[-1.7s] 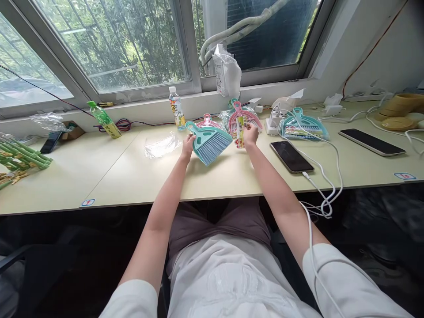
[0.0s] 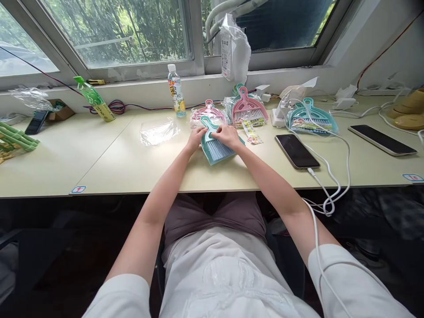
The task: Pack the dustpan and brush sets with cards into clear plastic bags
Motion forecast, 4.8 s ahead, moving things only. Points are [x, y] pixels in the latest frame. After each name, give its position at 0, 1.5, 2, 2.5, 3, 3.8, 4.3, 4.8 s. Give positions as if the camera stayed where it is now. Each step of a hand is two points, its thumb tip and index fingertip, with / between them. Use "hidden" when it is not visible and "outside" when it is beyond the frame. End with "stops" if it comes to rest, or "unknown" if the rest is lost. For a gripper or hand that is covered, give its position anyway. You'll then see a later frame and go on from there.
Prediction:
teal dustpan and brush set: [216, 145] [221, 149] [220, 150] [222, 146] [223, 136] [206, 124] [208, 127] [210, 127]
colorful printed card: [252, 133] [252, 133] [252, 133] [252, 133] [252, 133] [251, 129] [246, 125] [237, 121]
left hand: [208, 129]/[207, 133] [205, 138]/[205, 139] [202, 137]/[208, 137] [203, 136]/[208, 136] [222, 139]/[222, 129] [200, 124]/[199, 124] [203, 125]/[200, 122] [209, 127]/[204, 124]
right hand: [211, 135]/[214, 136] [216, 141]/[218, 141] [211, 140]/[213, 140] [213, 139]/[214, 137] [218, 121]/[220, 121] [243, 131]/[240, 126] [244, 129]/[246, 122] [232, 115]/[232, 114]

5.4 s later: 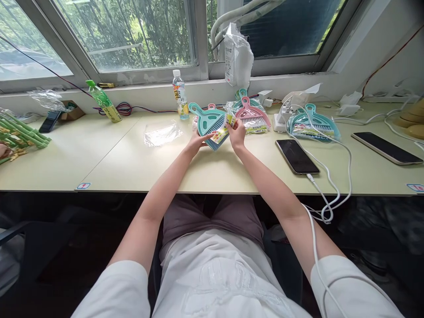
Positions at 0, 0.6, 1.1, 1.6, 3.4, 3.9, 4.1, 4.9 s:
teal dustpan and brush set: [212, 125] [209, 121] [212, 122] [214, 127] [218, 124] [214, 122] [212, 122] [203, 130]
colorful printed card: [222, 131] [217, 128] [221, 123] [222, 128] [224, 126] [221, 124] [221, 123] [211, 129]
clear plastic bag: [162, 134] [162, 134] [162, 134] [157, 141] [182, 138] [177, 139] [176, 139] [166, 140]
left hand: [217, 134]/[209, 126] [211, 134]/[206, 124] [185, 119]/[183, 119] [173, 138]/[175, 132] [182, 135]/[181, 133] [183, 139]/[180, 133] [179, 137]/[176, 130] [175, 137]/[173, 133]
right hand: [219, 121]/[225, 121] [216, 128]/[219, 123] [220, 129]/[223, 124] [222, 132]/[224, 126] [223, 129]/[227, 125] [221, 128]/[225, 122] [219, 126]/[224, 120] [210, 132]/[214, 127]

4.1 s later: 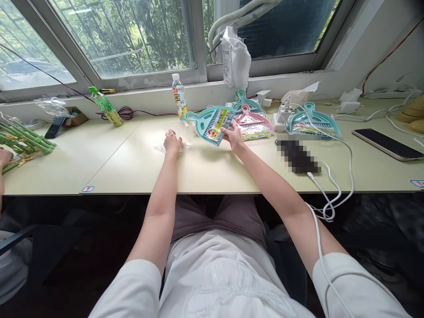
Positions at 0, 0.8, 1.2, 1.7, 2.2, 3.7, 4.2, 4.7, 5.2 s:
teal dustpan and brush set: [212, 124] [203, 132] [205, 133] [205, 129] [209, 120] [213, 120] [214, 120] [216, 121] [219, 122]
colorful printed card: [220, 125] [210, 131] [211, 133] [212, 130] [217, 123] [217, 123] [219, 124] [222, 128] [224, 132]
clear plastic bag: [176, 141] [167, 142] [173, 130] [179, 118] [187, 106] [201, 112] [204, 113] [209, 114] [215, 115]
left hand: [180, 139]/[177, 133] [176, 140]/[174, 136] [183, 131]/[182, 129] [186, 125]/[187, 121] [172, 120]/[163, 114] [204, 127]/[212, 129] [212, 132]/[212, 127] [212, 136]/[213, 132] [213, 139]/[213, 130]
right hand: [219, 127]/[223, 122] [210, 133]/[214, 128] [211, 136]/[214, 131] [211, 131]/[216, 128] [216, 123]/[220, 122] [215, 124]/[220, 121] [217, 126]/[223, 123] [227, 123]/[230, 122] [232, 123]/[235, 122]

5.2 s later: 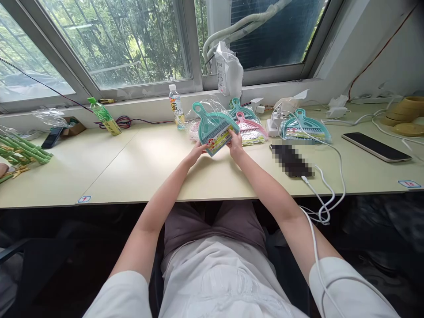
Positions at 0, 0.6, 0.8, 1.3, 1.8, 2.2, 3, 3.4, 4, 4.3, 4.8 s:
colorful printed card: [220, 139] [218, 138] [215, 134] [219, 130] [221, 125] [217, 131] [215, 135] [214, 136] [216, 137] [218, 132] [217, 136]
left hand: [209, 145]/[210, 137] [208, 144]/[209, 138] [206, 142]/[206, 136] [213, 142]/[217, 141] [216, 140]/[223, 144] [207, 135]/[209, 134] [205, 140]/[206, 136] [204, 140]/[205, 137] [207, 137]/[214, 139] [212, 139]/[221, 145] [210, 146]/[211, 141]
right hand: [228, 130]/[230, 128] [224, 127]/[227, 125] [214, 136]/[222, 126] [219, 133]/[227, 123] [221, 128]/[230, 120] [216, 133]/[225, 123] [215, 136]/[221, 128] [216, 139]/[221, 130] [218, 138]/[224, 129] [218, 136]/[225, 127] [218, 141]/[225, 133]

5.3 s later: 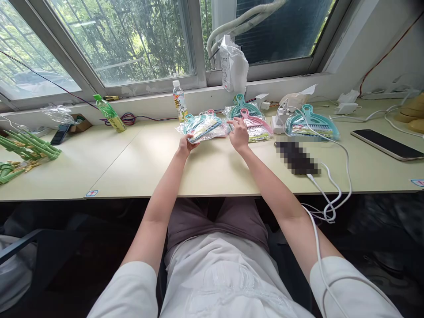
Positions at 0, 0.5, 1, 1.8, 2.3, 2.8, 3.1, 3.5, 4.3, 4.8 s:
teal dustpan and brush set: [205, 127] [208, 130] [210, 131] [214, 130] [214, 130] [214, 129] [211, 129] [212, 129] [181, 129] [160, 135]
colorful printed card: [207, 132] [211, 134] [213, 135] [214, 136] [215, 136] [215, 136] [213, 137] [215, 137] [185, 136] [166, 140]
clear plastic bag: [205, 127] [208, 130] [210, 131] [214, 130] [214, 130] [214, 129] [211, 129] [212, 129] [181, 129] [160, 135]
left hand: [194, 136]/[195, 132] [199, 140]/[201, 137] [204, 144]/[203, 141] [204, 134]/[207, 136] [205, 138]/[198, 130] [206, 135]/[195, 126] [200, 134]/[189, 129] [209, 139]/[201, 133] [175, 138]/[171, 134] [156, 145]/[150, 145]
right hand: [229, 130]/[225, 126] [226, 128]/[225, 131] [230, 128]/[228, 129] [227, 134]/[229, 134] [228, 133]/[228, 132] [228, 131]/[227, 129] [224, 132]/[226, 128] [223, 132]/[226, 129] [246, 129]/[252, 123] [231, 136]/[239, 129]

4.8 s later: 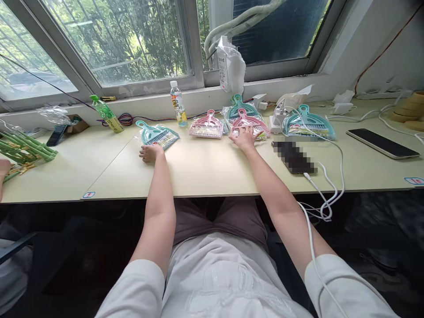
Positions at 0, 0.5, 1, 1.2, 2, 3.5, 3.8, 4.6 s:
bagged pink dustpan and brush set: [248, 125] [249, 125] [242, 124] [233, 118] [202, 122] [208, 126] [208, 126] [211, 130]
left hand: [154, 146]/[148, 146] [159, 141]/[147, 135] [195, 129]/[198, 135] [198, 127]/[204, 130] [197, 132]/[195, 131] [200, 134]/[200, 132] [199, 134]/[200, 132] [194, 128]/[200, 135]
right hand: [229, 136]/[237, 130] [235, 138]/[237, 135] [228, 135]/[228, 136] [219, 138]/[218, 138] [209, 136]/[215, 143] [219, 122]/[216, 127] [222, 120]/[216, 127] [217, 128]/[221, 130]

